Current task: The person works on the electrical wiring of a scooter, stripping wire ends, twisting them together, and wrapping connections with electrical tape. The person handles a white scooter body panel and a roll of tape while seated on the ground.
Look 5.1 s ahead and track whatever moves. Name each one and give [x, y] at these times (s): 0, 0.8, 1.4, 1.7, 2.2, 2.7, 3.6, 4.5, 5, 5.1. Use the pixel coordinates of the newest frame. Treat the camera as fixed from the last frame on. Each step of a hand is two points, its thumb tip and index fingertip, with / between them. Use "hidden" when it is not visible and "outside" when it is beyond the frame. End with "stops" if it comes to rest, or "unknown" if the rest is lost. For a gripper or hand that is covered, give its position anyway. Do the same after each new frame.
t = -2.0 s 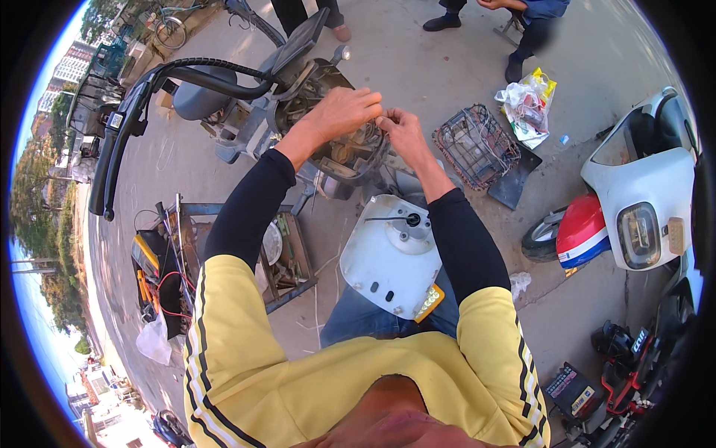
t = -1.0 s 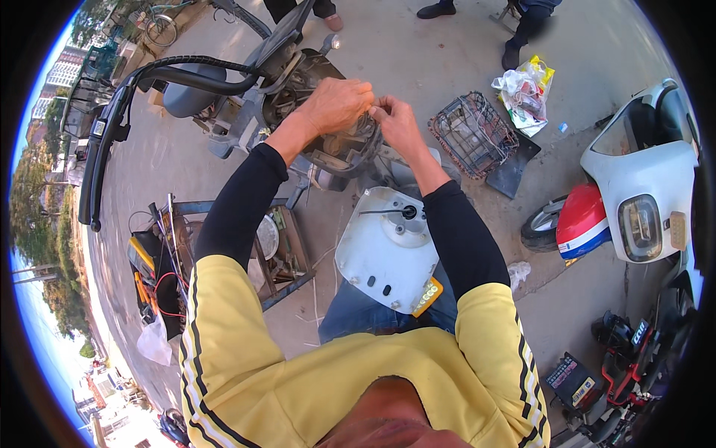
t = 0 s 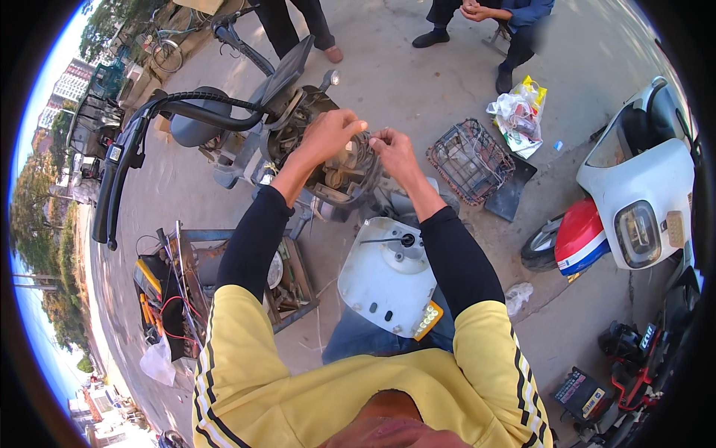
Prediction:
left hand: [365, 128]/[351, 131] [359, 130]/[353, 133] [359, 130]/[354, 137] [358, 136]/[357, 133] [361, 139]/[359, 135] [361, 140]/[357, 140] [364, 136]/[367, 132] [359, 139]/[359, 135] stops

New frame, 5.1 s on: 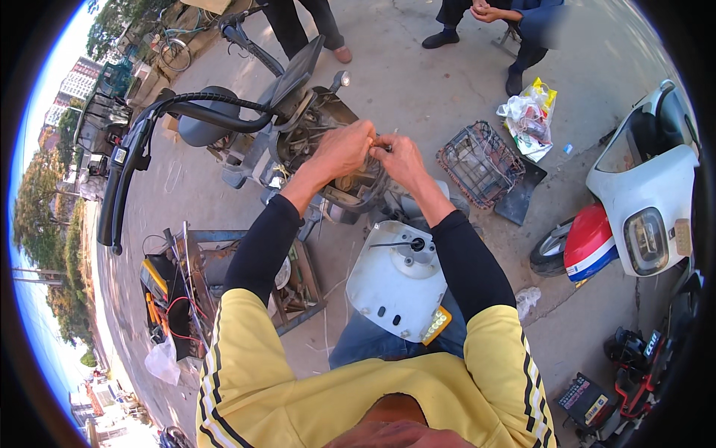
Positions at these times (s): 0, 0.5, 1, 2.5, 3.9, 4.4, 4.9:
white scooter body panel: [397, 281] [397, 281] [397, 281] [397, 281] [397, 281] [398, 289] [386, 305]
left hand: [368, 138]/[366, 135] [368, 133]/[367, 131] [366, 139]/[362, 137] [370, 135]/[370, 130] [396, 303]/[402, 280] [320, 305]/[341, 292] [259, 322]/[258, 318]
right hand: [372, 151]/[373, 143] [374, 147]/[376, 143] [373, 147]/[375, 143] [375, 144]/[375, 140] [450, 331]/[466, 298] [415, 328]/[408, 321] [431, 330]/[429, 316]

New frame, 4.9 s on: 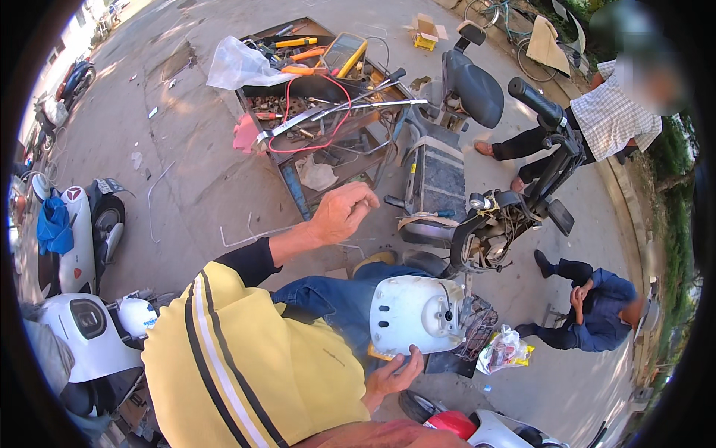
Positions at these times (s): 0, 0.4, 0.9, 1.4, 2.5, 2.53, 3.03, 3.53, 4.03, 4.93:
left hand: [365, 204]/[372, 204] [349, 116]/[346, 105] [350, 119]/[341, 104] [348, 121]/[339, 106] [305, 46]/[296, 48] [304, 46]/[295, 48] [295, 44]/[295, 38] [288, 41]/[282, 36] [286, 38]/[282, 29] [291, 41]/[285, 34]
right hand: [403, 356]/[416, 350] [412, 351]/[458, 349] [462, 363]/[582, 381] [427, 269]/[444, 245] [496, 294]/[607, 305] [492, 288]/[610, 298] [481, 259]/[594, 256] [462, 273]/[553, 250] [439, 273]/[497, 251] [425, 281]/[450, 258]

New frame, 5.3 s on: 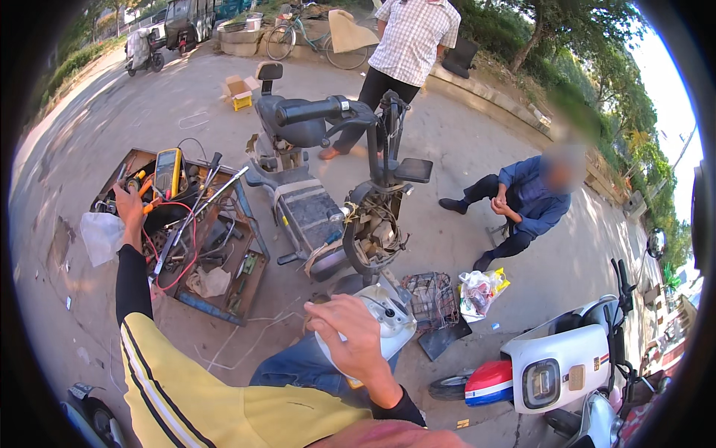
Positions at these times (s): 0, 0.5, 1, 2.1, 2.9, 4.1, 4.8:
right hand: [312, 322]/[310, 305] [322, 321]/[320, 300] [347, 287]/[447, 225] [388, 298]/[486, 264] [396, 302]/[468, 267] [522, 366]/[565, 387] [534, 378]/[573, 388]

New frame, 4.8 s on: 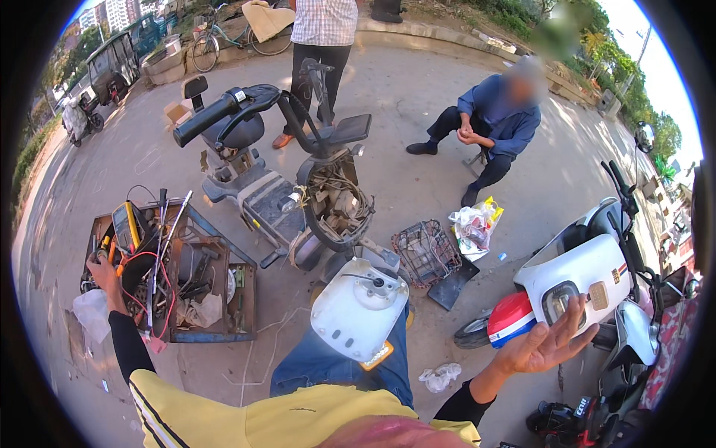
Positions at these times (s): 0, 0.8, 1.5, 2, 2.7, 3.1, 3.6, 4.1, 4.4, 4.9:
black electrical tape roll: [101, 255] [107, 246] [103, 248] [137, 207] [429, 317] [484, 290] [457, 278] [443, 281] [436, 290] [423, 294]
left hand: [99, 244]/[93, 244] [103, 245]/[96, 246] [100, 247]/[93, 243] [131, 224]/[126, 210] [415, 328]/[429, 308] [440, 360]/[448, 324] [419, 303]/[426, 287] [429, 285]/[436, 275] [422, 291]/[426, 282] [408, 293]/[408, 287]
right hand: [547, 326]/[594, 328] [407, 328]/[406, 323] [381, 333]/[383, 325] [377, 329]/[391, 307] [431, 326]/[439, 316] [474, 302]/[483, 297] [442, 291]/[459, 287] [427, 292]/[443, 288] [425, 300]/[437, 294] [413, 309]/[425, 302]

